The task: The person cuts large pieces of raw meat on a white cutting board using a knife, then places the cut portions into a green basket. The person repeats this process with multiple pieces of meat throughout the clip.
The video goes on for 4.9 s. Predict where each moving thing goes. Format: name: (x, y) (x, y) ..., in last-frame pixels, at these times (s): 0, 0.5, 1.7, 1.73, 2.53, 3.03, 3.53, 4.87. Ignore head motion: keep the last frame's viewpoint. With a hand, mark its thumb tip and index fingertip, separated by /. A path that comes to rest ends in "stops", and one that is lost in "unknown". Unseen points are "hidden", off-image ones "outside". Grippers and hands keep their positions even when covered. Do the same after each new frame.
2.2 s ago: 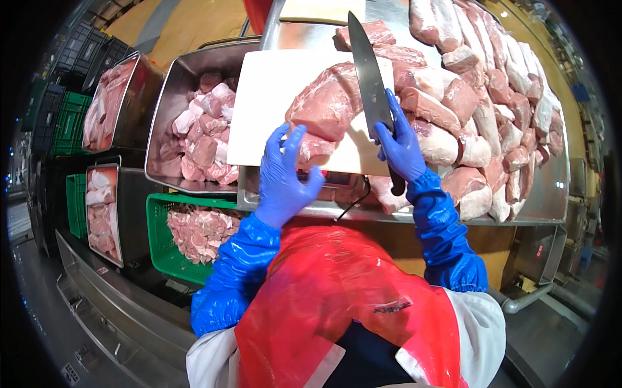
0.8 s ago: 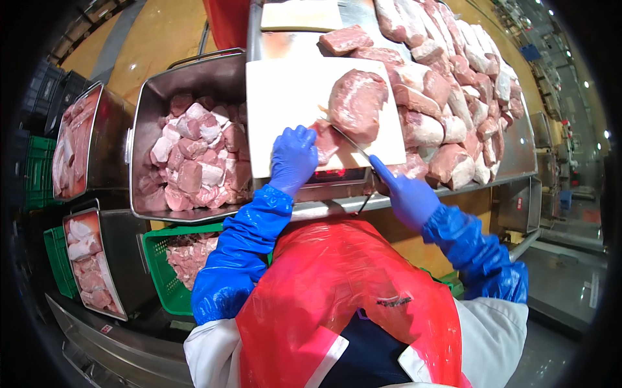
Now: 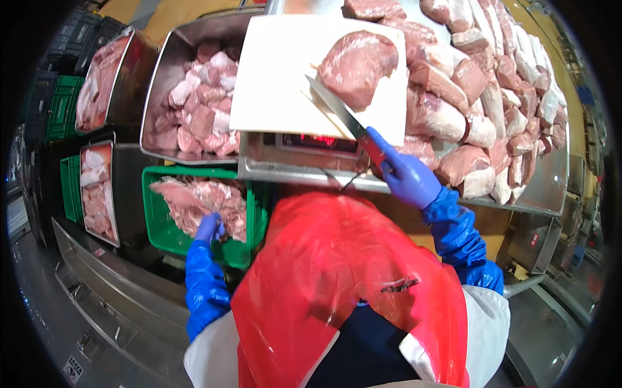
large black-handled knife: (350, 121) (418, 133) (368, 153) (370, 143) (314, 69) (347, 145) (392, 70) (269, 129)
raw pork loin chunk: (357, 68) (343, 67) (339, 86) (336, 86) (336, 79) (339, 84) stops
thin pork slice: hidden hidden hidden hidden (296, 103) (229, 6) hidden hidden
left hand: (217, 213)/(218, 213) (375, 45)/(369, 42) (301, 108)/(297, 100) (307, 111)/(302, 103) (286, 109)/(283, 101) (221, 24)/(219, 22) (260, 111)/(251, 94) (220, 107)/(224, 90)
right hand: (388, 168)/(375, 128) (413, 149)/(437, 124) (407, 207)/(391, 168) (405, 202)/(397, 162) (316, 114)/(326, 73) (380, 203)/(362, 160) (376, 83)/(382, 69) (305, 165)/(285, 116)

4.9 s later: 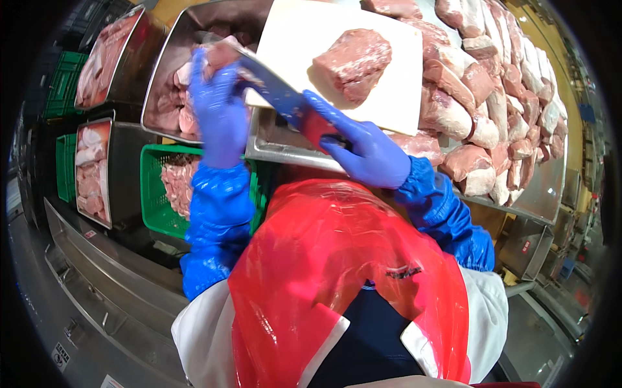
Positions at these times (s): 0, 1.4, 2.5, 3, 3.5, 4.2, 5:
large black-handled knife: (292, 105) (505, 114) (413, 56) (362, 92) (425, 121) (334, 65) (372, 126)
raw pork loin chunk: (446, 114) (478, 103) (370, 57) (379, 65) (376, 64) (368, 59) (364, 50)
left hand: (233, 82)/(240, 64) (452, 82)/(453, 82) (357, 61)/(352, 37) (335, 86)/(334, 82) (338, 98)/(338, 90) (323, 93)/(317, 91) (208, 112)/(203, 111)
right hand: (326, 145)/(311, 92) (502, 116)/(496, 107) (407, 65)/(403, 62) (381, 123)/(377, 82) (432, 165)/(442, 133) (357, 121)/(351, 81) (400, 177)/(400, 135)

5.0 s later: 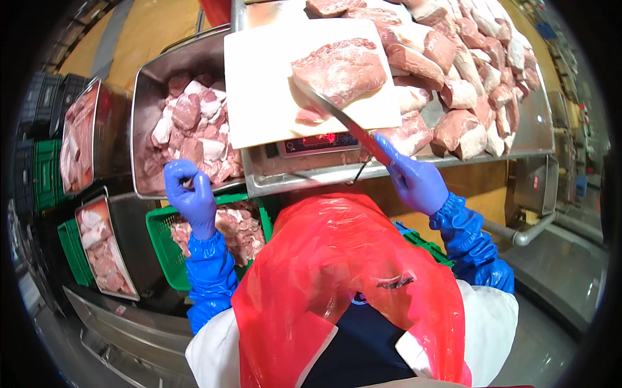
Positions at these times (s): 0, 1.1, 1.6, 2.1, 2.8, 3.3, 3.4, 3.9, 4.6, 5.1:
large black-handled knife: (355, 131) (338, 76) (377, 148) (283, 63) (360, 94) (427, 94) (413, 108) (356, 64) (332, 75) (319, 79)
raw pork loin chunk: (340, 73) (340, 73) (340, 73) (327, 57) (314, 66) (301, 78) (291, 85) (312, 98) (309, 82) (309, 82)
small pork trimming: hidden hidden (306, 99) (287, 94) hidden hidden hidden hidden hidden hidden
left hand: (198, 171)/(193, 173) (282, 123)/(278, 104) (271, 121)/(268, 114) (283, 98)/(278, 98) (229, 223)/(224, 222) (304, 36)/(295, 39) (265, 53)/(261, 59) (296, 97)/(275, 73) (296, 121)/(287, 116) (279, 135)/(266, 118)
right hand: (396, 170)/(384, 131) (348, 99)/(352, 62) (410, 171)/(396, 135) (298, 99)/(293, 61) (380, 137)/(385, 97) (422, 142)/(433, 112) (412, 147)/(423, 116) (349, 93)/(364, 64) (353, 121)/(352, 78) (340, 119)/(339, 75)

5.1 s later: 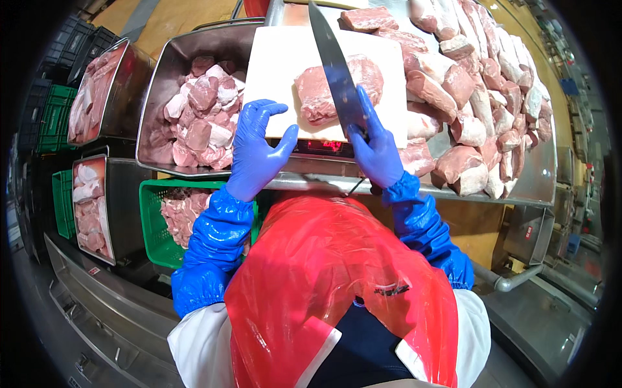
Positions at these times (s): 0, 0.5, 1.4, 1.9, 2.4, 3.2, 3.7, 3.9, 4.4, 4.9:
large black-handled knife: (342, 87) (323, 74) (313, 77) (352, 116) (349, 151) (327, 123) (333, 119) (325, 106) (333, 120) (410, 158)
raw pork loin chunk: (332, 89) (344, 85) (353, 85) (339, 79) (333, 80) (333, 80) (358, 96) (361, 96) (355, 93) (342, 88)
thin pork slice: hidden hidden (311, 111) (301, 114) (294, 101) (277, 105) hidden hidden hidden hidden
left hand: (291, 130)/(284, 111) (315, 122)/(315, 113) (309, 132)/(308, 128) (303, 128)/(300, 108) (281, 104)/(279, 99) (344, 45)/(348, 22) (370, 109)/(389, 84) (374, 113)/(395, 91) (362, 105)/(390, 92) (338, 54)/(331, 32)
right hand: (352, 130)/(362, 88) (336, 125)/(342, 84) (340, 134)/(337, 91) (385, 178)/(380, 129) (396, 218)/(376, 171) (340, 161)/(342, 110) (356, 176)/(346, 126) (327, 157)/(330, 112) (365, 184)/(345, 129) (438, 196)/(432, 163)

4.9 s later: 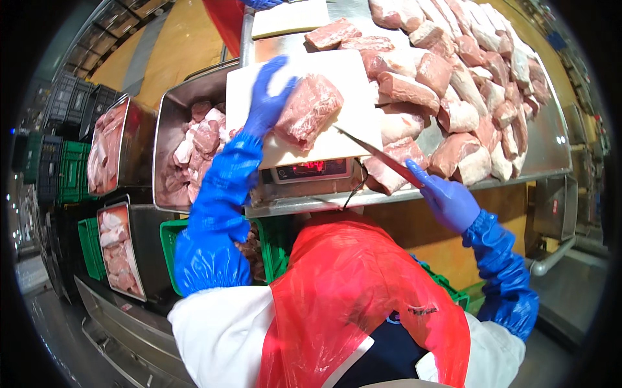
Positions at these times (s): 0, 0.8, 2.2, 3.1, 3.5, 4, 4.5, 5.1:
large black-handled knife: (389, 162) (291, 118) (354, 94) (283, 109) (359, 169) (300, 122) (343, 138) (286, 124)
thin pork slice: hidden (235, 139) (171, 285) hidden hidden hidden hidden hidden
left hand: (297, 81)/(286, 62) (282, 134)/(277, 130) (178, 256)/(165, 255) (299, 148)/(295, 142) (296, 149)/(288, 144) (297, 151)/(292, 151) (298, 158)/(291, 145) (296, 155)/(290, 155)
right hand: (428, 194)/(411, 161) (311, 144)/(301, 104) (368, 133)/(366, 87) (314, 138)/(303, 105) (396, 197)/(382, 171) (334, 160)/(323, 125) (381, 178)/(364, 145) (344, 159)/(312, 131)

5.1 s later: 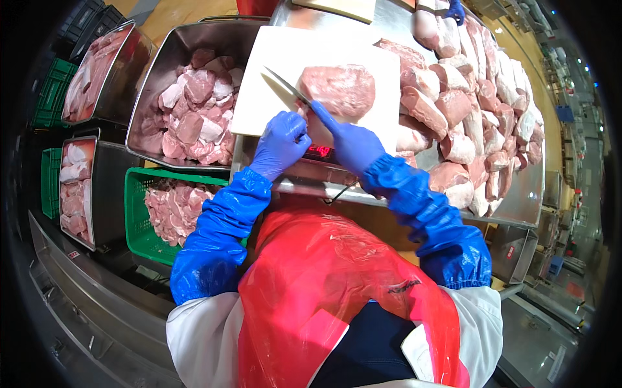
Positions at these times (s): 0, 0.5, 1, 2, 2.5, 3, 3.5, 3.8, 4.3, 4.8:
large black-handled knife: (303, 99) (406, 118) (389, 71) (414, 167) (431, 102) (427, 129) (396, 101) (391, 74) (374, 109) (326, 105)
raw pork loin chunk: (338, 92) (324, 88) (343, 93) hidden hidden hidden hidden hidden hidden hidden
raw pork loin chunk: (405, 160) (405, 160) (405, 160) (398, 175) (401, 94) (325, 96) (325, 96) (325, 96) (325, 96) (334, 91)
left hand: (303, 133)/(298, 132) (262, 82)/(257, 67) (226, 169)/(204, 151) (386, 167)/(379, 161) (366, 100)/(384, 96) (276, 57)/(275, 38) (284, 84)/(277, 61) (296, 92)/(280, 74) (312, 118)/(310, 97) (307, 136)/(304, 123)
right hand: (350, 151)/(328, 114) (409, 165)/(419, 131) (376, 76)/(390, 62) (406, 177)/(403, 173) (430, 112)/(422, 107) (417, 134)/(411, 129) (387, 109)/(381, 109) (379, 87)/(374, 91) (364, 135)/(363, 139) (343, 132)/(343, 115)

